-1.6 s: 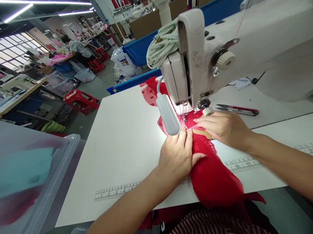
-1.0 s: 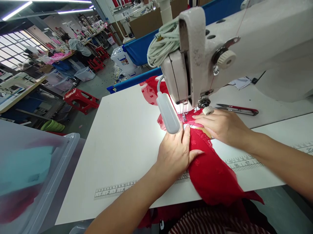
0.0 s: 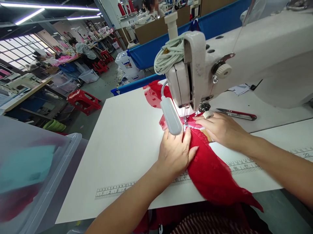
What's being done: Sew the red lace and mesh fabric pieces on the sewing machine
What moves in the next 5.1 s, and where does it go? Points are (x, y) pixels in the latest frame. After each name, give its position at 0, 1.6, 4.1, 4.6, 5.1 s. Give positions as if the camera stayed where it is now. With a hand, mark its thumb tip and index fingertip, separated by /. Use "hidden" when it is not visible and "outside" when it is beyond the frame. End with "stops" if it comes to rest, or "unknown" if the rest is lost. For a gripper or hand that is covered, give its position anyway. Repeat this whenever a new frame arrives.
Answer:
red lace and mesh cup piece: (210, 170) (198, 155) (207, 179) stops
red dotted mesh cup piece: (185, 121) (158, 113) stops
left hand: (198, 146)/(188, 129) (153, 107)/(151, 102) (146, 143)/(149, 132) (146, 144)/(150, 133) (150, 148)/(156, 139)

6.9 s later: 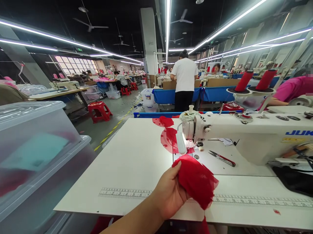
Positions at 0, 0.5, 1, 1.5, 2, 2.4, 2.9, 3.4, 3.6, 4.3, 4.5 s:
red lace and mesh cup piece: (197, 180) (207, 183) (186, 187) (205, 187) (208, 189) (204, 187) (203, 186) (201, 188) (201, 188) (202, 187) (200, 183)
left hand: (183, 161)/(192, 162) (192, 173)/(202, 175) (182, 175)/(184, 181) (194, 194)/(200, 193) (192, 178)/(193, 184) (192, 161)/(187, 167) (185, 162)/(183, 163) (176, 181)/(185, 181) (183, 189)/(190, 186) (184, 183)/(190, 168) (184, 180)/(190, 174)

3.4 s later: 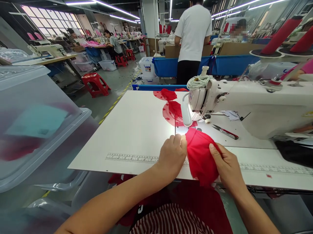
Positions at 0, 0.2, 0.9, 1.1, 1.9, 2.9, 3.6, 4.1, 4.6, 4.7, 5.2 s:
red lace and mesh cup piece: (202, 156) (202, 156) (203, 155) (202, 152) (205, 149) (195, 159) (197, 156) (201, 155) stops
left hand: (177, 149)/(186, 150) (184, 156)/(190, 154) (184, 152)/(191, 139) (185, 149)/(191, 144) (194, 148)/(198, 140) (186, 143)/(191, 139) (186, 135)/(179, 140) (188, 137)/(183, 140) (182, 134)/(189, 129) stops
right hand: (208, 145)/(208, 154) (211, 143)/(207, 145) (211, 142)/(209, 140) (212, 141)/(208, 139) unknown

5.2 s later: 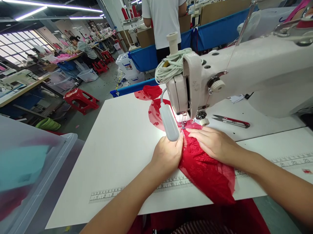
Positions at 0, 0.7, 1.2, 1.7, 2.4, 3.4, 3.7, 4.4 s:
red lace and mesh cup piece: (205, 166) (205, 164) (204, 163) (206, 163) (209, 162) (203, 159) stops
left hand: (176, 142)/(182, 134) (177, 141)/(181, 135) (177, 140)/(180, 135) (184, 147)/(186, 150) (202, 169)/(190, 141) (196, 160)/(186, 136) (195, 160)/(186, 135) (199, 164)/(189, 141)
right hand: (202, 139)/(188, 136) (202, 138)/(188, 135) (201, 136)/(188, 133) (200, 142)/(189, 136) (205, 145)/(196, 148) (204, 138)/(193, 139) (202, 138)/(191, 136) (205, 141)/(193, 144)

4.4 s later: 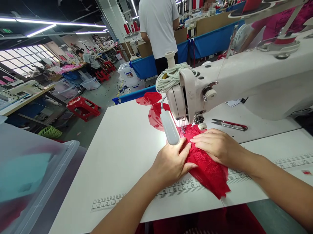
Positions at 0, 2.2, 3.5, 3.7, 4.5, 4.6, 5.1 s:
red lace and mesh cup piece: (205, 161) (193, 152) (193, 153) (195, 153) (200, 157) stops
red dotted mesh cup piece: (156, 117) (148, 109) (153, 106) (151, 104) (155, 112) stops
left hand: (200, 167)/(190, 145) (165, 112)/(168, 109) (155, 111)/(159, 106) (154, 111)/(159, 106) (188, 175)/(195, 168) (186, 169)/(189, 165) (181, 165)/(181, 172)
right hand: (205, 145)/(193, 148) (202, 141)/(187, 141) (204, 143)/(186, 142) (205, 143)/(188, 141) (208, 144)/(190, 144) (207, 144)/(190, 144) (206, 147)/(195, 151)

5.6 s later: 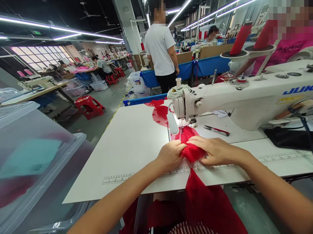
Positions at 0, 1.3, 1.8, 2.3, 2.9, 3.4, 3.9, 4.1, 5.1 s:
red lace and mesh cup piece: (190, 144) (190, 133) (191, 133) (189, 143) (190, 146) (190, 147) (190, 146) stops
left hand: (182, 151)/(184, 152) (188, 140)/(182, 140) (184, 143)/(181, 143) (178, 140)/(181, 144) (192, 161)/(185, 142) (192, 163)/(186, 142) (191, 160)/(186, 141) (191, 159)/(185, 140) (191, 154)/(183, 143)
right hand: (204, 156)/(188, 149) (196, 128)/(196, 136) (198, 128)/(196, 135) (200, 143)/(189, 143) (199, 143)/(192, 145) (196, 143)/(192, 145) (195, 144)/(191, 144) (195, 144)/(189, 142) (195, 141)/(194, 144)

